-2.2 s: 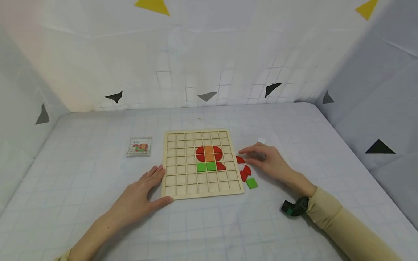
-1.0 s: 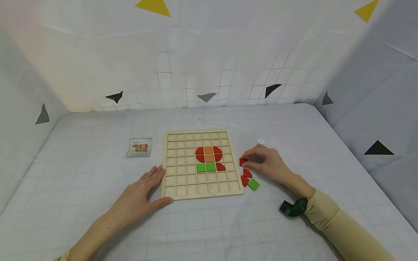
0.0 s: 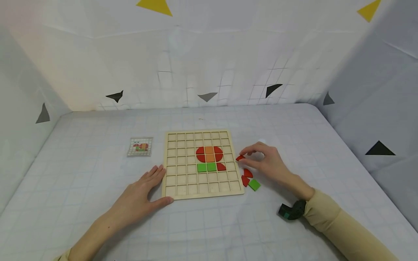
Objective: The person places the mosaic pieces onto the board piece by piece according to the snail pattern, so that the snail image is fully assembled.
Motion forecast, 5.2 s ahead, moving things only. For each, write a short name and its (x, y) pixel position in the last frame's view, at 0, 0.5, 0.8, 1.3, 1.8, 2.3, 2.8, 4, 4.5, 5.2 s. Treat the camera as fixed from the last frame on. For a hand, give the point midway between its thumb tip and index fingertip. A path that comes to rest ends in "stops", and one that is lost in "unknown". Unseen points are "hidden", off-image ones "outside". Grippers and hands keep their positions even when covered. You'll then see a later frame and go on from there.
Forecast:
red quarter-circle tile: (240, 158) (210, 158) (195, 164) (192, 167) stops
red quarter-circle tile: (248, 173) (248, 173) (248, 173) (248, 173) (248, 173) (248, 173) (248, 173) (248, 173) (248, 170) (247, 158)
green square tile: (254, 185) (254, 185) (254, 185) (254, 185) (254, 185) (254, 185) (254, 185) (253, 183) (252, 177) (256, 160)
right hand: (245, 159) (213, 160) (199, 165) (196, 169) (196, 169) (196, 167) (221, 155) (255, 179) (254, 177) (259, 162)

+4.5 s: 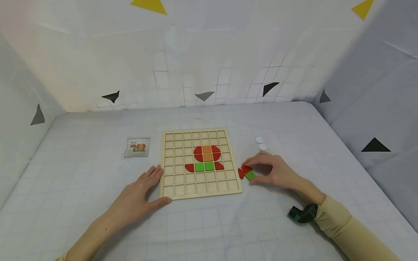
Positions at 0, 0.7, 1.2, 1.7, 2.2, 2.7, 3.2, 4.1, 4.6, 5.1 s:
red quarter-circle tile: (246, 169) (244, 157) stops
green square tile: (250, 175) (254, 159) (254, 159) (253, 157) (235, 152) (207, 155) (189, 156) (188, 159) stops
right hand: (252, 176) (257, 161) (258, 160) (259, 158) (240, 154) (211, 155) (193, 157) (192, 159) (194, 153) (227, 144)

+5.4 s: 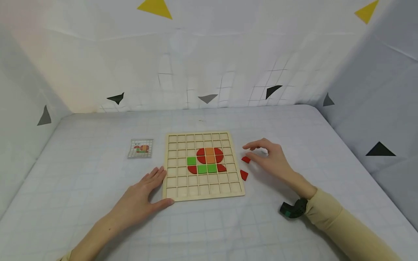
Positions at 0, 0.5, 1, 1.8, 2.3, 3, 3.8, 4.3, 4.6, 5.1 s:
red quarter-circle tile: (246, 159) (246, 159) (245, 158) (245, 159) (232, 155) (194, 153) (191, 153) stops
right hand: (250, 151) (253, 157) (252, 159) (251, 160) (237, 155) (198, 153) stops

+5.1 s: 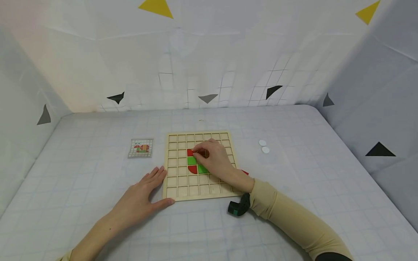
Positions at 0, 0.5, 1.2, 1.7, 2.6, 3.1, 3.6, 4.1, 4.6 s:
red quarter-circle tile: (246, 173) (246, 173) (246, 173) (246, 173) (245, 178) (244, 172) (244, 169) (218, 150) (187, 151)
right hand: (198, 153) (207, 140) (250, 156) (252, 166) (248, 173) (249, 171) (250, 166) (224, 150) (193, 151)

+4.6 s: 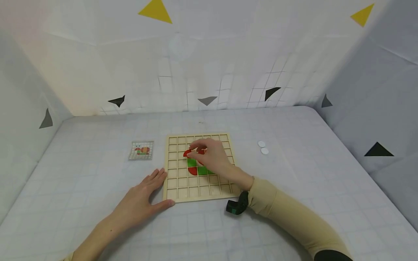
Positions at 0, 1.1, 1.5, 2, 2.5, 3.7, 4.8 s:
right hand: (193, 152) (188, 154) (195, 147) (248, 143) (269, 149) (265, 154) (265, 153)

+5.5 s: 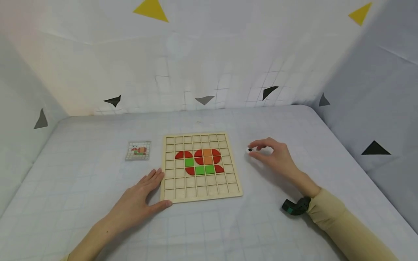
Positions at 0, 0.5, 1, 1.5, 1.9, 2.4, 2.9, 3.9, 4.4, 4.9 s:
white round eye tile: (250, 150) (213, 145) (189, 144) stops
right hand: (255, 151) (218, 145) (192, 143) (191, 145) (191, 146) (192, 145) (221, 136) (263, 142) stops

